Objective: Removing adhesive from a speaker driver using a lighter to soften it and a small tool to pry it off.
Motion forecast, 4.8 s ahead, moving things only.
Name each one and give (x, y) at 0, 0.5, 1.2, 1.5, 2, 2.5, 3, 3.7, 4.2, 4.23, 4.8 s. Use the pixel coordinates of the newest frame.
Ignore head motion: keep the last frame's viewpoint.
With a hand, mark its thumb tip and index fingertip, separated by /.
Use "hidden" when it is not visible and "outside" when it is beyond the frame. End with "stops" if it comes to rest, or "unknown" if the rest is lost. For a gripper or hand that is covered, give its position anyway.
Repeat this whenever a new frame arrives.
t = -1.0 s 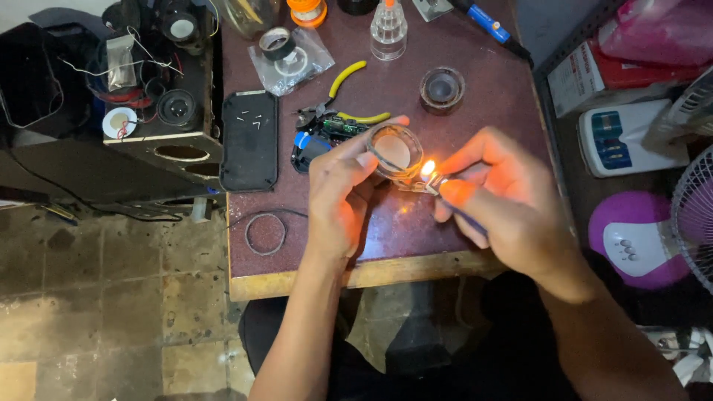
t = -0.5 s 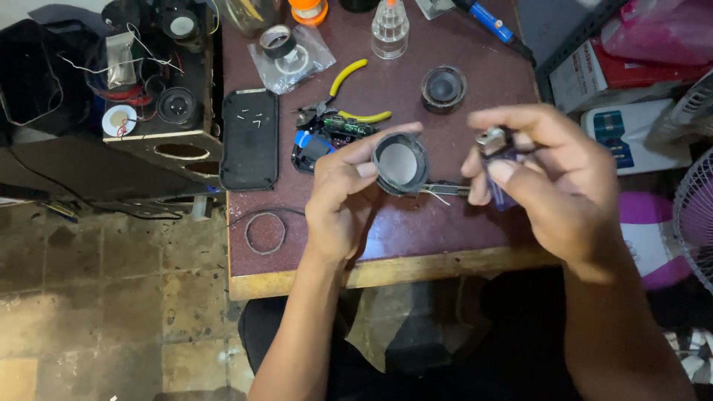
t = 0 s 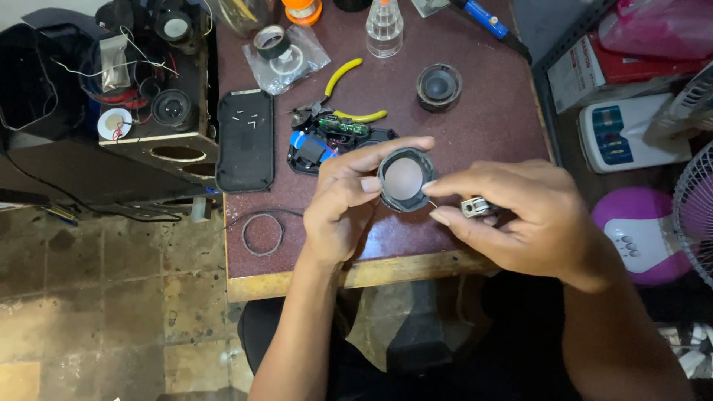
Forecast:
small round speaker driver with pale cone: (405, 178) (414, 182) (413, 186) (412, 182) (413, 182) (423, 159) (426, 159) (427, 160) (436, 160) (436, 161) (447, 180)
purple lighter with metal top: (483, 208) (472, 209) (489, 200) (497, 191) (520, 184) (497, 189) (503, 181) (496, 180) (504, 187) (505, 189) (529, 226)
left hand: (377, 190)/(424, 148) (389, 190)/(435, 154) (386, 191)/(437, 159) (383, 189)/(434, 153) (385, 192)/(436, 150) (427, 188)/(424, 124) (430, 192)/(426, 130) (438, 191)/(429, 129) (435, 193)/(429, 131) (434, 196)/(429, 132) (437, 219)/(449, 147)
right hand: (430, 213)/(431, 189) (431, 207)/(433, 197) (439, 204)/(442, 192) (440, 196)/(440, 187) (461, 183)/(460, 171) (431, 194)/(437, 171) (454, 178)/(459, 180) (443, 179)/(447, 179) (445, 202)/(448, 176) (447, 201)/(449, 176) (445, 207)/(458, 183)

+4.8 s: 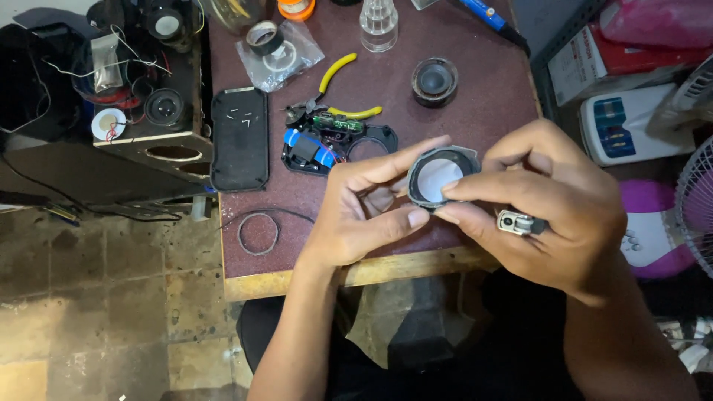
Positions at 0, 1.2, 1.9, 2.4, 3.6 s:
small round speaker driver with pale cone: (440, 178) (433, 166) (439, 153) (437, 151) (422, 146)
purple lighter with metal top: (522, 224) (493, 220) (513, 197) (545, 168) (492, 169)
left hand: (430, 218)/(442, 144) (405, 172)/(432, 130) (400, 163)/(429, 116) (420, 181)/(413, 121) (430, 171)/(370, 97)
right hand: (438, 206)/(450, 181) (429, 194)/(438, 181) (439, 174)/(451, 161) (465, 148)/(469, 134) (420, 195)/(441, 104)

